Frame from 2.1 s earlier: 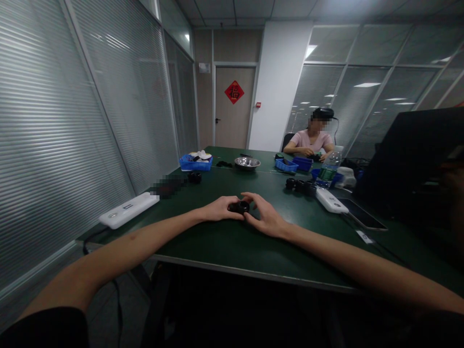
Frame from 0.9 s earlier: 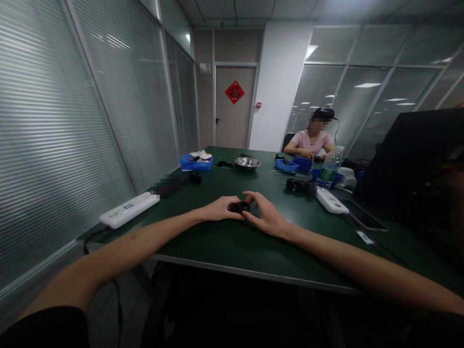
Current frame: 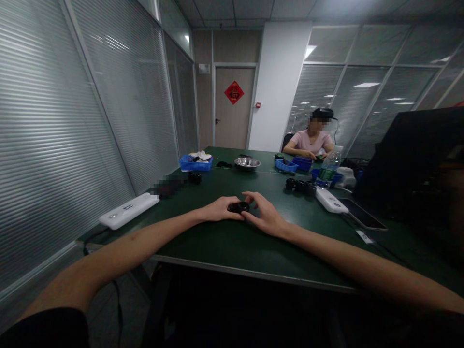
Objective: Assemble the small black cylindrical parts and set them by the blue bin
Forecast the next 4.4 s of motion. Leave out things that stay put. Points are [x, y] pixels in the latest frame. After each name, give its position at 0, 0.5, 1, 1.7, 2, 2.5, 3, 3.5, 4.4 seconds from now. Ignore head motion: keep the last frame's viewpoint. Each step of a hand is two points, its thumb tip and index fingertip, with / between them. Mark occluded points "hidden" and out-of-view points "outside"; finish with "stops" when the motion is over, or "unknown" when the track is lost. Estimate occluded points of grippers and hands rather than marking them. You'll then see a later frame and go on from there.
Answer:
right hand: [244, 214]/[242, 196] [244, 214]/[242, 195] [244, 214]/[243, 203] [245, 214]/[242, 210] stops

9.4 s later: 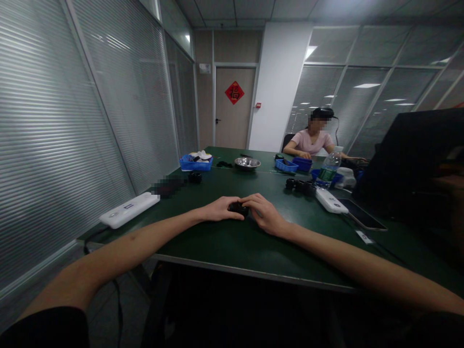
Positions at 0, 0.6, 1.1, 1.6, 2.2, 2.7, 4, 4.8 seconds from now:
black round end cap: [245, 210] [245, 210] [244, 208] [245, 208] [245, 202] [247, 205] [261, 195] [245, 203]
left hand: [245, 219]/[246, 209] [245, 219]/[247, 209] [245, 219]/[246, 210] [245, 218]/[245, 211] [246, 210]/[248, 201] [248, 215]/[248, 205] [242, 210]/[239, 202] [243, 215]/[242, 207]
right hand: [252, 209]/[240, 209] [248, 214]/[240, 209] [246, 212]/[241, 210] [248, 210]/[245, 211] [250, 209]/[246, 208] [250, 207]/[249, 212] [264, 186]/[259, 193] [250, 201]/[248, 198]

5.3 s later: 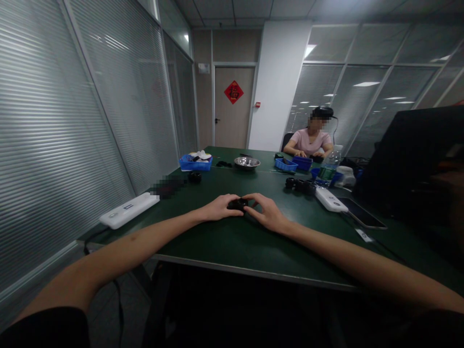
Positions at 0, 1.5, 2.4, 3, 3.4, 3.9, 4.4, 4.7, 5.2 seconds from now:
black cylindrical part: [236, 204] [202, 180] stops
black cylindrical part: [290, 183] [290, 183] [290, 183] [290, 183] [289, 184] [286, 186] [272, 190] [239, 206] [236, 208]
left hand: [244, 214]/[244, 204] [214, 192]/[208, 191] [215, 190]/[211, 186] [227, 200]/[228, 195] [227, 200]/[227, 194] [227, 200]/[228, 194] [228, 201]/[229, 195] [239, 216]/[243, 204] [241, 222]/[243, 210]
right hand: [246, 209]/[243, 200] [248, 211]/[240, 200] [247, 214]/[241, 209] [277, 193]/[276, 180] [286, 188]/[291, 180] [289, 185]/[291, 182] [277, 191]/[276, 188] [252, 211]/[248, 207] [244, 213]/[245, 203]

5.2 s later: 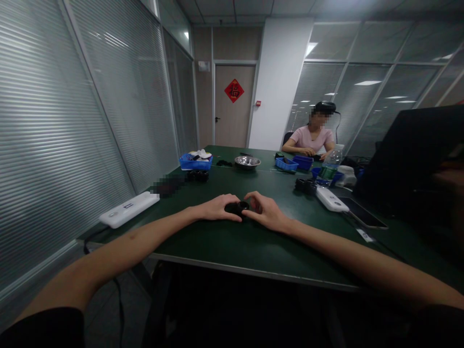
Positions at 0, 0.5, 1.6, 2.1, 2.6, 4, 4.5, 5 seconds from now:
black cylindrical part: [237, 208] [237, 208] [237, 207] [237, 208] [237, 208] [222, 212] stops

